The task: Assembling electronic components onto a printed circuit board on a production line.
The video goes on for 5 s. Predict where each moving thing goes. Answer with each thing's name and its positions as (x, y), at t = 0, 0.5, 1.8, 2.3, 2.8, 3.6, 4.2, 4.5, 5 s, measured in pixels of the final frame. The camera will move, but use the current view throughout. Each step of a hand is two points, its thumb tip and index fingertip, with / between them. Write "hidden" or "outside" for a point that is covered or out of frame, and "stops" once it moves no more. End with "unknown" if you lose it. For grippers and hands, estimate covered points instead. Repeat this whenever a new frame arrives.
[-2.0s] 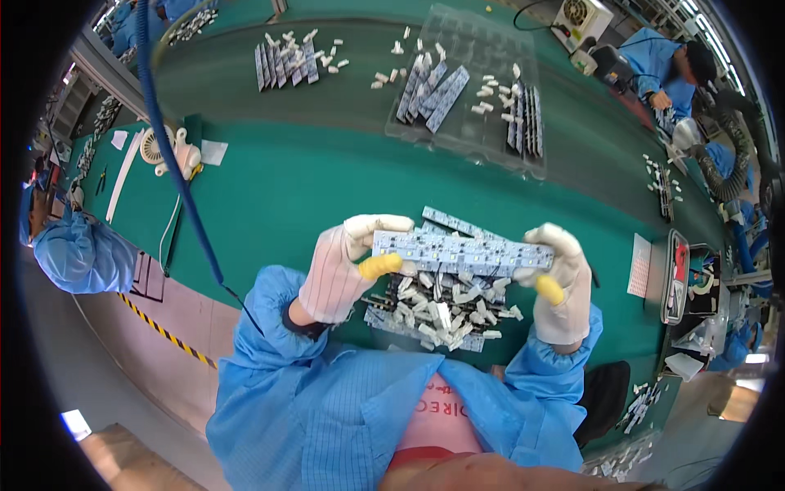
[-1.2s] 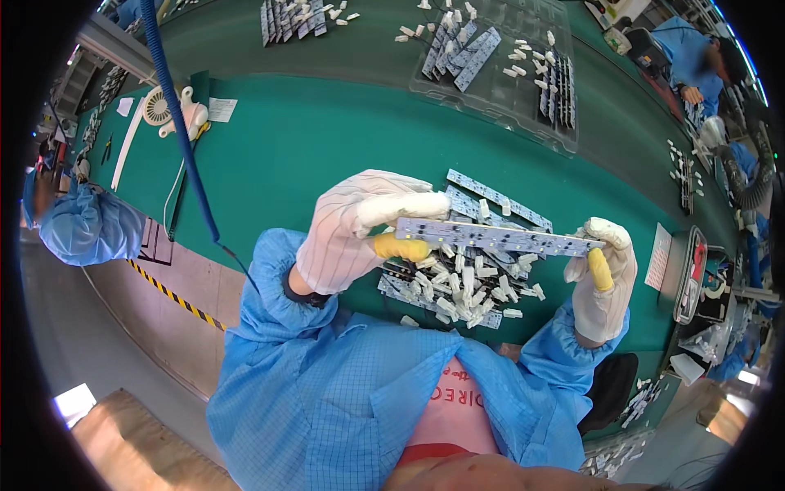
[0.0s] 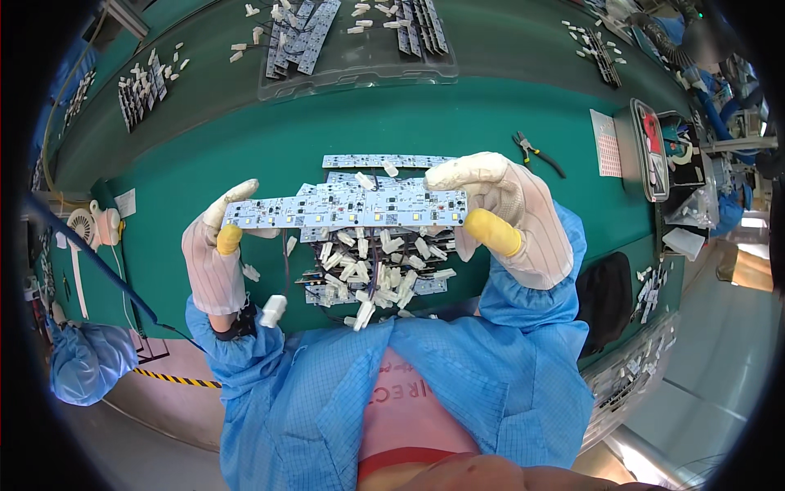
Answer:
LED circuit board strip with wired connectors: (347, 210) (340, 216) (354, 190) (340, 197) (349, 190) (352, 193) (214, 181) (208, 185) (208, 185)
LED circuit board strip with wired connectors: (385, 161) (385, 161) (385, 161) (385, 161) (385, 161) (385, 161) (384, 158) (357, 146) (375, 201)
left hand: (242, 209)/(244, 180) (242, 224)/(225, 185) (263, 230)/(246, 183) (243, 203)/(232, 168) (243, 229)/(264, 210) (232, 216)/(259, 187) (165, 194)/(167, 180) (186, 218)/(248, 164) (289, 234)/(286, 197)
right hand: (479, 224)/(438, 176) (467, 219)/(447, 175) (473, 169)/(451, 138) (467, 214)/(438, 161) (453, 153)/(435, 146) (483, 158)/(450, 174) (446, 148)/(438, 135) (469, 145)/(458, 138) (468, 183)/(467, 132)

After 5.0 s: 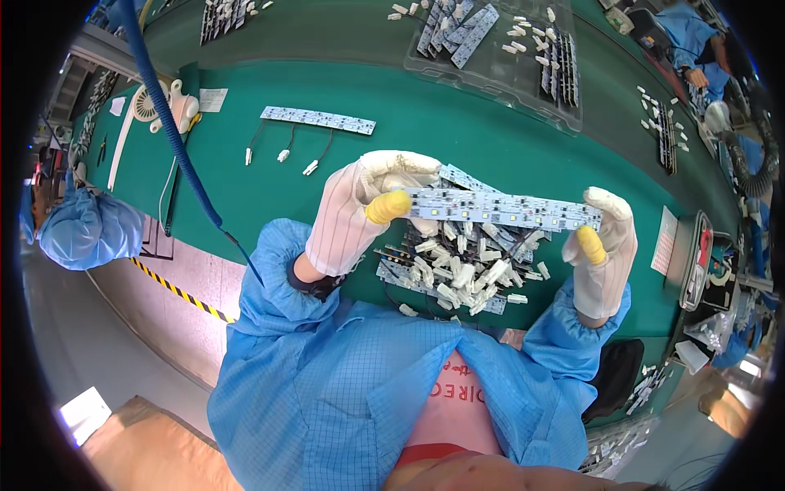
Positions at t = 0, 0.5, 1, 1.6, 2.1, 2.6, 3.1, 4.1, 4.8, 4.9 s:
LED circuit board strip with wired connectors: (500, 210) (500, 207) (483, 206) (474, 208) (459, 209) (458, 199) (476, 198) (471, 196) (464, 187) (401, 134)
left hand: (415, 203)/(420, 169) (426, 210)/(425, 160) (398, 191)/(402, 153) (380, 191)/(386, 152) (360, 162)/(360, 130) (357, 168)/(361, 133) (403, 212)/(399, 158) (372, 165)/(385, 145) (360, 138)/(383, 128) (320, 103)/(331, 95)
right hand: (585, 229)/(588, 187) (605, 229)/(594, 193) (598, 234)/(587, 203) (591, 246)/(578, 213) (585, 260)/(565, 214) (580, 240)/(565, 205) (589, 215)/(571, 188) (578, 239)/(564, 220) (569, 239)/(550, 185) (547, 249)/(556, 190)

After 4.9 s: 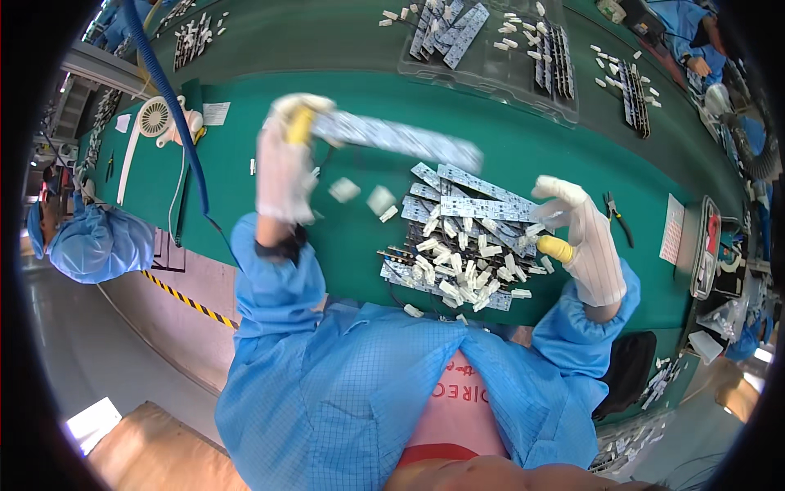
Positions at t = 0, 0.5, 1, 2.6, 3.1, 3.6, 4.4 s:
LED circuit board strip with wired connectors: (395, 137) (326, 115) stops
LED circuit board strip with wired connectors: (494, 210) (514, 213) (494, 211) (464, 201) (430, 172) (445, 170) (487, 193)
bunch of circuit board strips: (634, 98) (634, 98) (634, 98) (634, 98) (594, 67) (604, 55) (500, 146)
left hand: (312, 113)/(323, 104) (278, 106)/(292, 89) (416, 230)/(413, 182) (358, 156)/(350, 137) (338, 151)/(355, 141) (347, 144)/(365, 134) (383, 182)/(385, 151)
right hand: (546, 242)/(552, 181) (607, 231)/(610, 217) (607, 209)/(594, 183) (592, 249)/(559, 203) (572, 83)/(606, 77) (601, 102)/(604, 78) (584, 220)/(571, 185)

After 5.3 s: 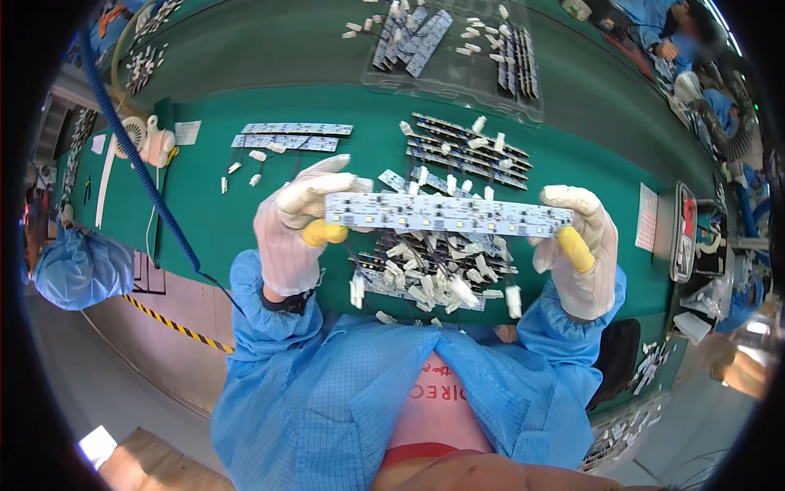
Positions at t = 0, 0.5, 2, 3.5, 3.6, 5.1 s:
LED circuit board strip with wired connectors: (449, 215) (443, 209) (422, 197) (428, 194) (430, 195) (291, 122)
LED circuit board strip with wired connectors: (473, 133) (473, 133) (473, 133) (473, 133) (473, 133) (452, 203)
left hand: (352, 219)/(348, 180) (336, 183)/(336, 157) (344, 195)/(340, 152) (307, 165)/(329, 156) (303, 166)/(331, 159) (380, 216)/(396, 187)
right hand: (566, 228)/(549, 190) (566, 252)/(528, 196) (563, 247)/(536, 178) (558, 204)/(519, 209) (558, 201)/(521, 207) (527, 222)/(544, 163)

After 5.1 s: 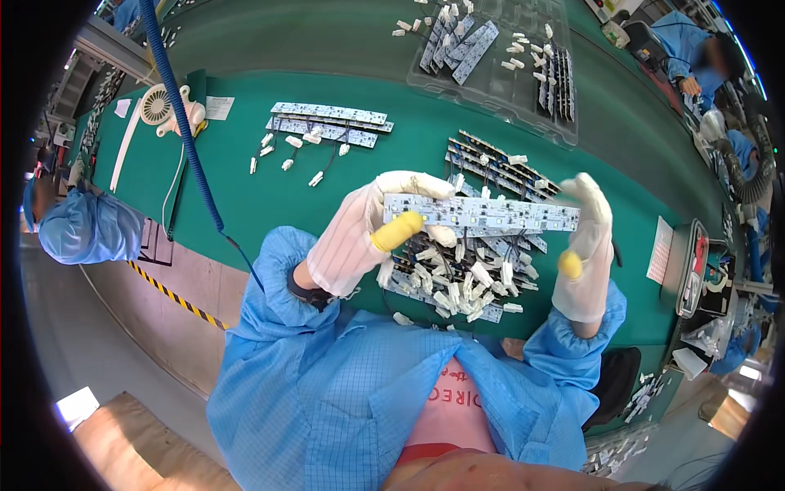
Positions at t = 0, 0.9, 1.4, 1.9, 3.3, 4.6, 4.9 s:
LED circuit board strip with wired connectors: (482, 215) (480, 220) (462, 221) (462, 215) (461, 211) (479, 215) (467, 201)
left hand: (424, 221)/(439, 195) (404, 221)/(401, 180) (376, 201)/(374, 158) (369, 170)/(372, 147) (370, 168)/(373, 139) (373, 176)/(384, 165) (381, 174)/(404, 152)
right hand: (560, 244)/(579, 189) (596, 248)/(575, 211) (578, 252)/(566, 221) (588, 272)/(563, 221) (575, 270)/(555, 218) (600, 227)/(563, 203) (573, 234)/(565, 183)

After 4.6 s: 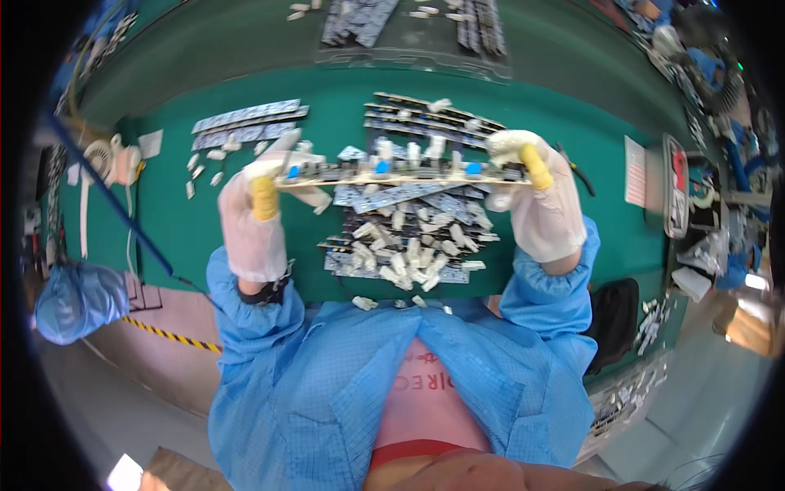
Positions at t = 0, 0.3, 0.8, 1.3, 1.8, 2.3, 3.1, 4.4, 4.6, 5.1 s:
LED circuit board strip with wired connectors: (402, 174) (390, 162) (263, 99) (252, 97) stops
LED circuit board strip with wired connectors: (439, 109) (439, 109) (438, 112) (437, 107) (413, 179) (413, 185) (392, 186) (391, 181) (389, 176) (377, 168)
left hand: (277, 165)/(297, 150) (285, 161)/(308, 131) (206, 108)/(207, 101) (324, 172)/(333, 160) (346, 178)/(354, 147) (352, 224)/(337, 169) (311, 208)/(307, 164) (283, 180)/(274, 138) (295, 186)/(284, 143) (304, 183)/(293, 136)
right hand: (546, 157)/(499, 140) (513, 171)/(498, 118) (490, 120)/(488, 111) (511, 117)/(508, 108) (505, 193)/(518, 124) (537, 166)/(516, 141) (549, 192)/(514, 147) (521, 201)/(499, 161) (526, 183)/(505, 150) (516, 177)/(499, 144)

